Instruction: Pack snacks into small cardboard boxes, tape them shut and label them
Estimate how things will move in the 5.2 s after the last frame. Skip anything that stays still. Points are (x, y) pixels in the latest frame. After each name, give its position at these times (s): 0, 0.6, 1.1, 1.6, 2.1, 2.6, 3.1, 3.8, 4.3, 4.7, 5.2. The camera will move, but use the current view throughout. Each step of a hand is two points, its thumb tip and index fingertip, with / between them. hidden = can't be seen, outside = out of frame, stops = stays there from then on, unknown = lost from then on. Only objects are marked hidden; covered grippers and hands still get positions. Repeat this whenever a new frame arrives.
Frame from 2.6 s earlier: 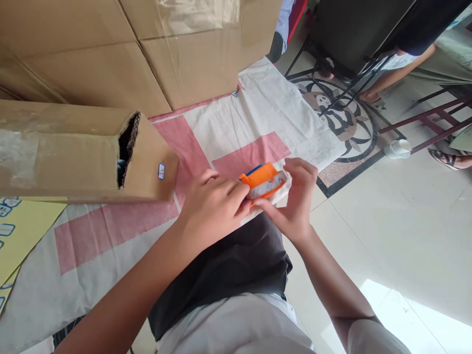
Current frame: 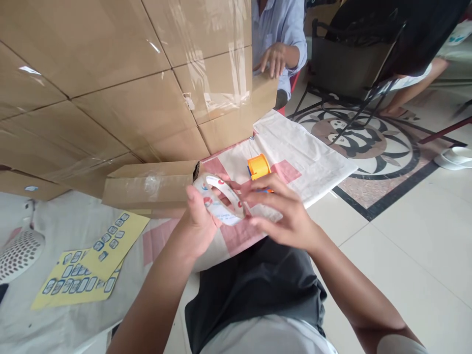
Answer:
orange and blue tape dispenser: (260, 171) (260, 171) (260, 171) (260, 171) (260, 171) (260, 171) (260, 171) (253, 174) (256, 180) (268, 180) (250, 198)
thin roll of clear tape: (221, 199) (241, 235) (244, 242) (240, 223) (249, 202) (263, 165) (239, 167) (208, 221) (208, 221) (208, 221) (223, 212)
left hand: (189, 176)/(231, 179) (216, 243)/(237, 240) (212, 244)/(215, 254) (154, 239)/(158, 241) (168, 250)/(158, 261) (218, 229)/(195, 232) (218, 233)/(207, 240) (184, 266)/(177, 262) (169, 265)/(160, 262) (159, 261)/(151, 259) (224, 232)/(228, 228)
right hand: (248, 218)/(242, 200) (251, 263)/(244, 258) (252, 251)/(260, 252) (268, 196)/(259, 210) (274, 185)/(274, 182) (290, 153)/(284, 146) (266, 155)/(260, 152) (243, 186)/(249, 175) (262, 190)/(268, 165) (271, 190)/(286, 164) (264, 207)/(273, 166)

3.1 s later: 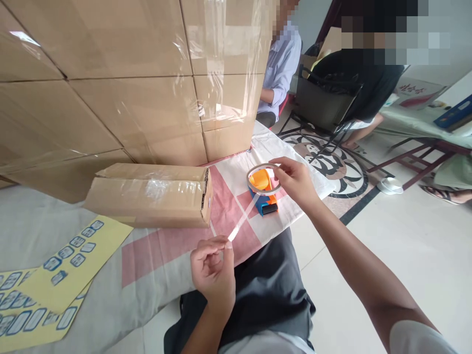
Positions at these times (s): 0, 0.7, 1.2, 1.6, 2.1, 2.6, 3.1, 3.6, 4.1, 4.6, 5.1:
orange and blue tape dispenser: (263, 191) (257, 185) (257, 192) (273, 192) (264, 209) (217, 268) (199, 267) (222, 251) (240, 240) (246, 236) (249, 230)
thin roll of clear tape: (264, 179) (224, 231) (224, 231) (224, 231) (238, 221) (251, 213) (263, 205) (285, 260) (269, 234) (251, 221) (245, 215)
left hand: (228, 243)/(218, 251) (180, 283)/(171, 279) (160, 283)/(147, 280) (147, 279)/(134, 277) (234, 242)/(243, 238) (169, 331)/(199, 321) (123, 341)/(176, 320) unknown
right hand: (274, 169)/(267, 166) (248, 196)/(252, 186) (263, 201)/(269, 178) (276, 202)/(289, 179) (279, 218)/(285, 180) (235, 225)/(233, 220) (267, 191)/(263, 188) (276, 226)/(259, 228) (263, 210)/(234, 217) (253, 201)/(231, 200) (247, 202)/(230, 201)

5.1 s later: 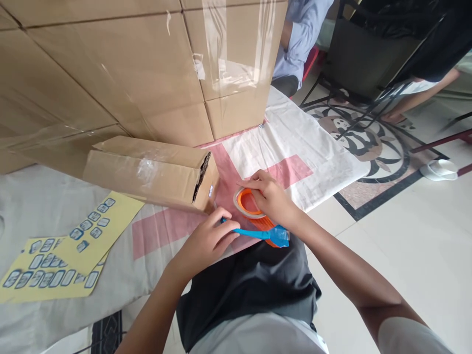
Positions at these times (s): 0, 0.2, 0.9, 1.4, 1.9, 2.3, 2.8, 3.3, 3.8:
orange and blue tape dispenser: (256, 217) (255, 218) (258, 215) (259, 216) (258, 220) (258, 228) (253, 228) (246, 243) (250, 234)
thin roll of clear tape: (251, 203) (251, 202) (251, 200) (254, 203) (252, 207) (252, 214) (251, 212) (250, 216) (249, 220)
left hand: (235, 232)/(239, 229) (244, 233)/(240, 197) (252, 231)/(243, 197) (247, 229)/(242, 206) (244, 239)/(240, 239) (244, 247)/(240, 249) (247, 248)/(241, 240) (248, 236)/(245, 236) (238, 238)/(234, 237)
right hand: (255, 187)/(236, 185) (254, 189)/(235, 185) (258, 190)/(242, 180) (281, 206)/(272, 203) (301, 229)/(316, 243) (293, 234)/(308, 228) (288, 232)/(282, 245) (252, 250)/(252, 260) (268, 261)/(261, 248)

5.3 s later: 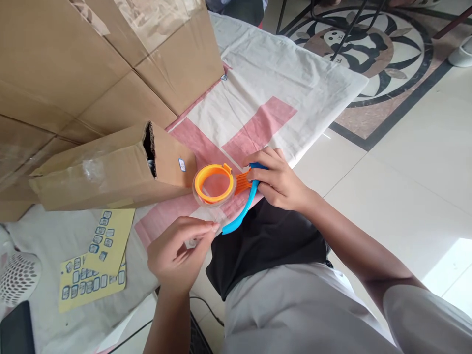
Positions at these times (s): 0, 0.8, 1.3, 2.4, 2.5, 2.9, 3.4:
orange and blue tape dispenser: (230, 192) (239, 185) (244, 182) (228, 167) (227, 167) (223, 166) (228, 175)
thin roll of clear tape: (214, 187) (222, 192) (237, 193) (230, 184) (230, 183) (226, 180) (226, 193)
left hand: (211, 225)/(212, 229) (225, 200)/(211, 196) (215, 178)/(193, 161) (226, 171)/(194, 148) (223, 163)/(192, 144) (213, 151)/(196, 146) (218, 182)/(201, 176)
right hand: (258, 181)/(249, 186) (251, 214)/(239, 198) (235, 152)/(216, 151) (239, 153)/(221, 145) (235, 159)/(219, 153) (243, 151)/(228, 139) (262, 173)/(245, 157)

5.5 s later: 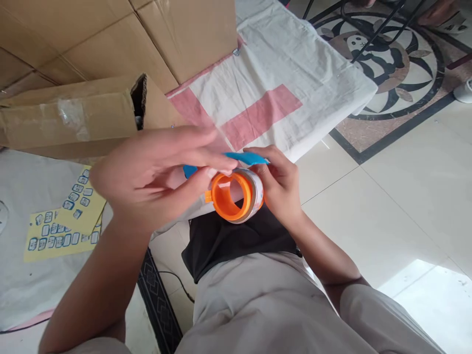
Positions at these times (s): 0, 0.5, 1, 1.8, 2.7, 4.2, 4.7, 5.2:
orange and blue tape dispenser: (235, 181) (230, 195) (213, 244) (181, 203) (192, 217) (203, 182) (204, 181) (199, 175)
thin roll of clear tape: (240, 196) (217, 227) (198, 267) (209, 207) (213, 202) (219, 158) (220, 163) (209, 159)
left hand: (179, 142)/(159, 132) (165, 204)/(67, 204) (170, 224)/(146, 241) unknown
right hand: (256, 159)/(244, 155) (249, 140)/(234, 143) (228, 189)/(190, 175) (214, 217)/(189, 204) (229, 196)/(186, 193) (221, 146)/(210, 146) (223, 156)/(213, 140) (205, 181)/(192, 148)

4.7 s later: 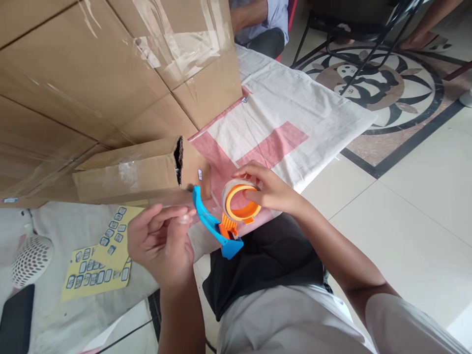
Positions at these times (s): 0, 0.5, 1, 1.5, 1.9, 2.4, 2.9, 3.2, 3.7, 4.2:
orange and blue tape dispenser: (229, 218) (222, 212) (225, 213) (225, 215) (227, 210) (229, 191) (225, 196) stops
thin roll of clear tape: (241, 200) (230, 195) (232, 198) (228, 200) (230, 199) (223, 183) (240, 203) (258, 204) (251, 219) (227, 183)
left hand: (188, 213)/(161, 205) (199, 204)/(177, 190) unknown
right hand: (244, 194)/(233, 180) (228, 216)/(215, 187) (233, 214)/(213, 191) (234, 215)/(214, 195) (231, 213)/(210, 190) (230, 199)/(193, 170) (238, 212)/(194, 182) (256, 215)/(214, 191) (259, 230)/(239, 218) (249, 204)/(235, 209)

